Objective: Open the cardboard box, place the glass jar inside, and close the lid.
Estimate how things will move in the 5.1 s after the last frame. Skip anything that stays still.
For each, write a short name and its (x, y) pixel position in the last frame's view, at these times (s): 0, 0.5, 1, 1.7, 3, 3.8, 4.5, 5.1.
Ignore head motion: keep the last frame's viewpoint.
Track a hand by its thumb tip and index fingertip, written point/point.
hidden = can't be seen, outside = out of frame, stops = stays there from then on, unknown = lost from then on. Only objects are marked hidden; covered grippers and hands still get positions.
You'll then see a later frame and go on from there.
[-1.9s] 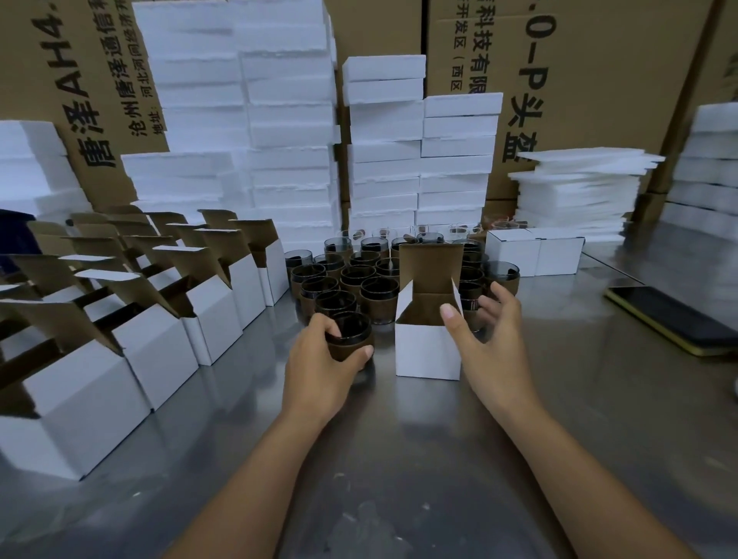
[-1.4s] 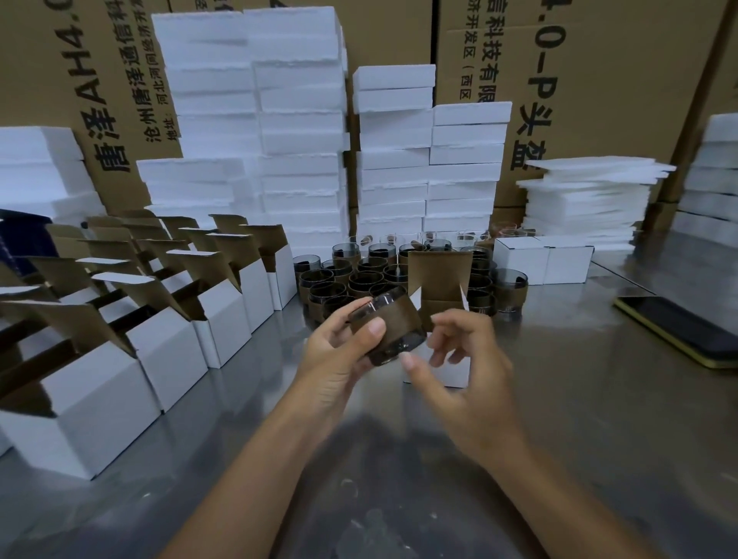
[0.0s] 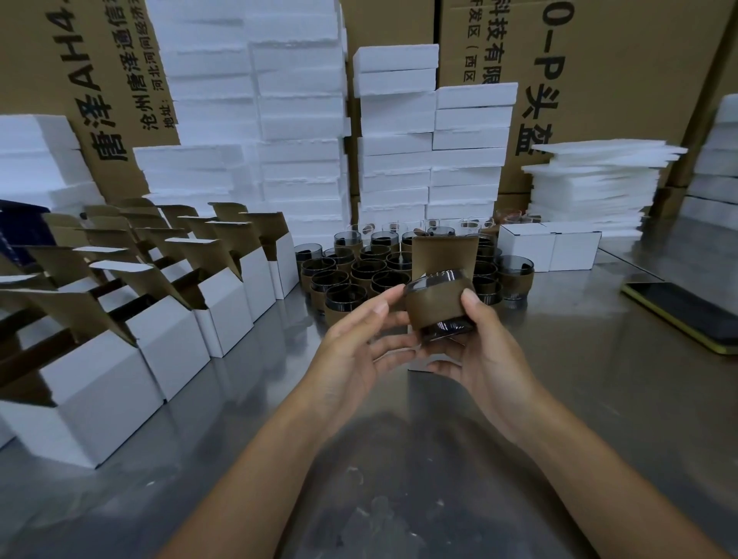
glass jar with brown sleeve: (439, 305) (431, 324) (433, 323) (442, 321) (468, 272) (450, 291) (431, 327) hidden
small white cardboard box: (441, 343) (441, 343) (441, 343) (441, 343) (449, 333) (445, 359) (438, 355) (443, 351)
left hand: (388, 309)/(410, 291) (389, 296)/(422, 301) (424, 337)/(420, 283) (405, 316)/(424, 288) (438, 340)/(443, 300) (431, 333)/(418, 345) (437, 344)/(414, 303) (414, 323)/(429, 329)
right hand: (462, 298)/(416, 301) (394, 350)/(421, 300) (406, 360)/(426, 286) (421, 334)/(434, 293) (446, 297)/(488, 237) (431, 314)/(451, 256) (442, 310)/(420, 310) (452, 326)/(457, 272)

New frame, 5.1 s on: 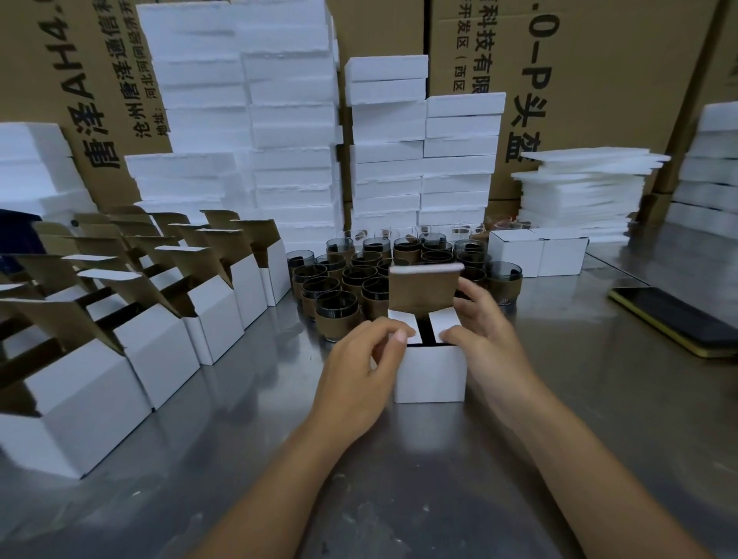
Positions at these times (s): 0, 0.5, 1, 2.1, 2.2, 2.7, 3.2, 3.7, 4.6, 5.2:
small white cardboard box: (429, 357) (416, 363) (413, 363) (461, 360) (500, 357) (570, 287) (567, 265) (575, 266) stops
small white cardboard box: (69, 403) (69, 403) (69, 403) (69, 403) (69, 403) (69, 403) (69, 403) (69, 403) (69, 403) (143, 366)
left hand: (401, 329)/(416, 335) (374, 308)/(390, 318) (390, 318)/(389, 319) (395, 327)/(425, 312) (398, 332)/(423, 316) (398, 345)/(412, 334) (403, 350)/(418, 336) (399, 338)/(413, 340) (77, 401)/(17, 376) (202, 385)/(155, 383)
right hand: (439, 331)/(444, 278) (447, 306)/(432, 311) (415, 328)/(419, 319) (444, 365)/(483, 334) (488, 352)/(527, 328) (563, 282)/(597, 270) (561, 262)/(584, 246) (469, 327)/(465, 300) (452, 368)/(446, 365) (451, 368)/(444, 367)

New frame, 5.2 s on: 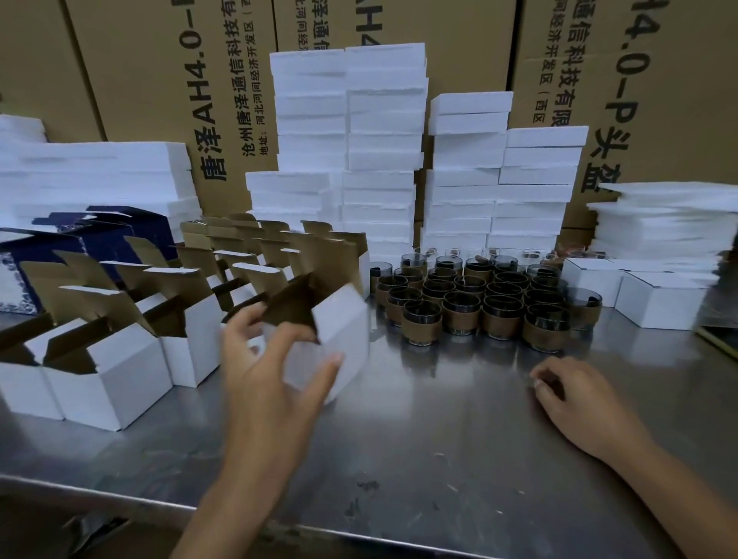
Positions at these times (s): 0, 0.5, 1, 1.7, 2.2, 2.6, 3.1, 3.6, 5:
small white cardboard box: (317, 337) (488, 334) (494, 340) (508, 335) (520, 320) stops
glass jar with brown sleeve: (545, 328) (545, 328) (545, 328) (587, 316) (529, 351) (515, 343) (538, 326) (527, 338) (529, 339)
left hand: (347, 359)/(328, 350) (514, 352)/(473, 327) (492, 338)/(477, 322) (479, 338)/(473, 324) (520, 346)/(526, 352) (508, 336)/(518, 344) (490, 324)/(510, 331) (491, 326)/(515, 348) (506, 332)/(516, 323)
right hand: (533, 380)/(527, 378) (532, 372)/(525, 372) (549, 349)/(562, 305) (548, 324)/(596, 305) (530, 348)/(530, 316) (523, 349)/(521, 330) (565, 322)/(523, 321) (527, 336)/(523, 317) (504, 365)/(535, 311)

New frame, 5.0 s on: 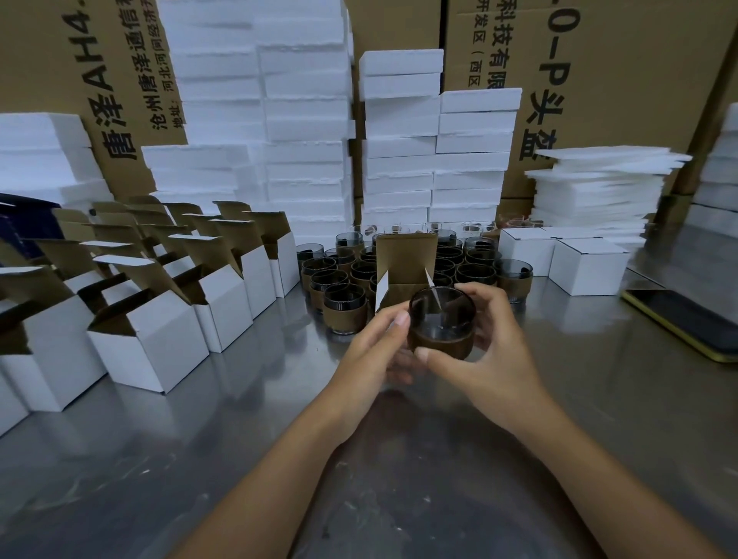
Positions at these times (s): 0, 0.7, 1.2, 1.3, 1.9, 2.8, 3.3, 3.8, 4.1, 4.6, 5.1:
small white cardboard box: (401, 302) (401, 302) (401, 302) (402, 321) (439, 355) (433, 360) (435, 362) (442, 357) (442, 359) (440, 361) (438, 365)
glass jar with brown sleeve: (442, 323) (453, 318) (451, 307) (452, 305) (453, 294) (447, 300) (439, 326) (449, 331) hidden hidden hidden
left hand: (413, 317)/(431, 304) (407, 314)/(434, 304) (394, 321)/(400, 293) (395, 327)/(395, 294) (443, 354)/(438, 331) (434, 351)/(432, 342) (434, 354)/(421, 303) (433, 352)/(434, 321) (422, 329)/(433, 330) (406, 319)/(422, 310) (417, 323)/(418, 314)
right hand: (412, 355)/(445, 291) (469, 298)/(443, 300) (434, 333)/(466, 280) (430, 335)/(467, 278) (448, 320)/(472, 262) (437, 327)/(446, 325) (441, 330)/(437, 346) (464, 307)/(475, 277) (456, 330)/(451, 283) (481, 287)/(449, 305) (452, 318)/(452, 309)

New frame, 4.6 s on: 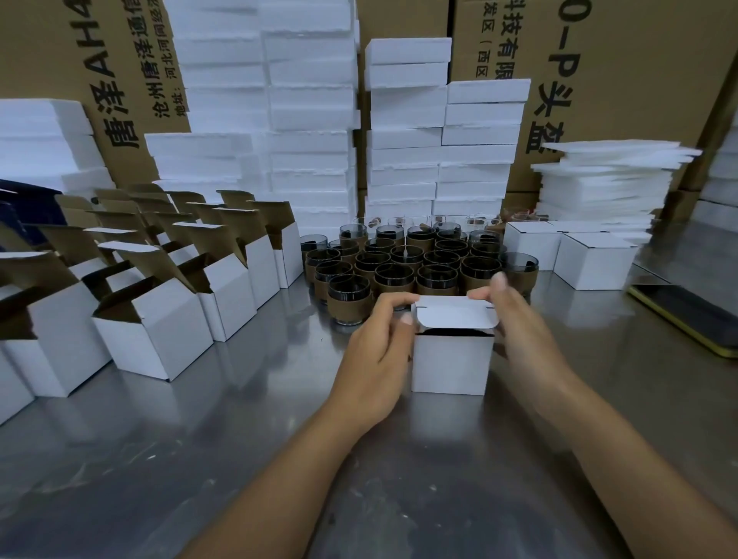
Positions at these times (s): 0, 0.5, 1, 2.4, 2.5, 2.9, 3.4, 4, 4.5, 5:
small white cardboard box: (451, 349) (449, 354) (449, 351) (575, 292) (564, 284) (543, 263) (542, 255) (551, 258) stops
small white cardboard box: (153, 327) (153, 327) (153, 327) (153, 327) (153, 327) (153, 327) (153, 327) (153, 327) (169, 320) (172, 335)
left hand: (413, 309)/(429, 300) (425, 313)/(425, 304) (414, 310)/(423, 307) (431, 317)/(444, 321) (428, 313)/(442, 316) (431, 317)/(442, 317) (426, 311)/(439, 318) (415, 329)/(428, 326) (179, 291)/(167, 264) (183, 333)/(166, 322)
right hand: (490, 277)/(456, 296) (461, 308)/(460, 299) (480, 289)/(456, 306) (561, 294)/(581, 271) (550, 285)/(571, 263) (542, 258)/(547, 242) (541, 252)/(546, 241) (456, 336)/(448, 330) (459, 341)/(452, 342) (457, 344)/(452, 348)

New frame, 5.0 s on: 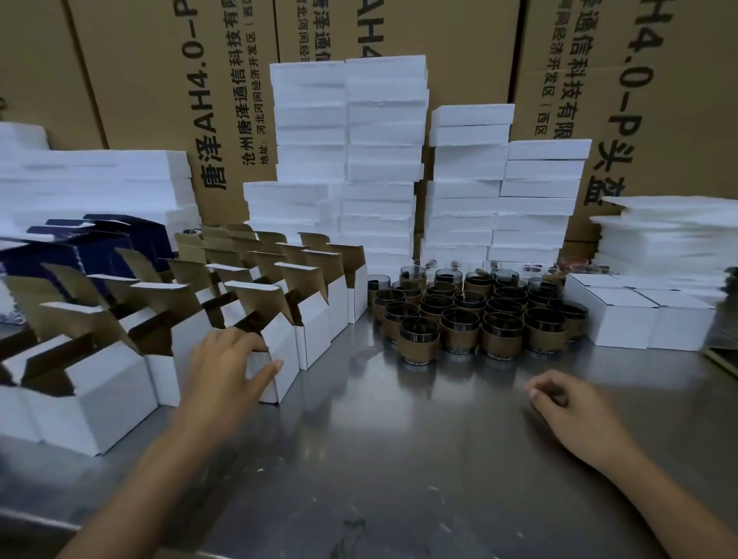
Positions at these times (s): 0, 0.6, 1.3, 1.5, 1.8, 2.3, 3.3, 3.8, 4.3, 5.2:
small white cardboard box: (259, 360) (477, 352) (480, 366) (477, 366) (475, 364) (483, 351) stops
glass jar with brown sleeve: (502, 337) (502, 337) (516, 340) (520, 341) (543, 359) (546, 348) (553, 355) (545, 356) (539, 369) (521, 362)
left hand: (282, 360)/(267, 349) (518, 368)/(501, 362) (516, 368)/(498, 368) (514, 368)/(493, 358) (511, 375)/(491, 362) (501, 349)/(515, 349) (510, 354)/(530, 342) (504, 351)/(528, 360) (498, 345)/(531, 365) (493, 354)/(517, 323)
right hand: (526, 393)/(523, 397) (525, 391)/(517, 385) (507, 350)/(514, 307) (509, 350)/(524, 329) (517, 361)/(555, 352) (555, 348)/(552, 326) (578, 331)/(530, 329) (567, 336)/(526, 338) (519, 373)/(536, 336) (496, 396)/(538, 330)

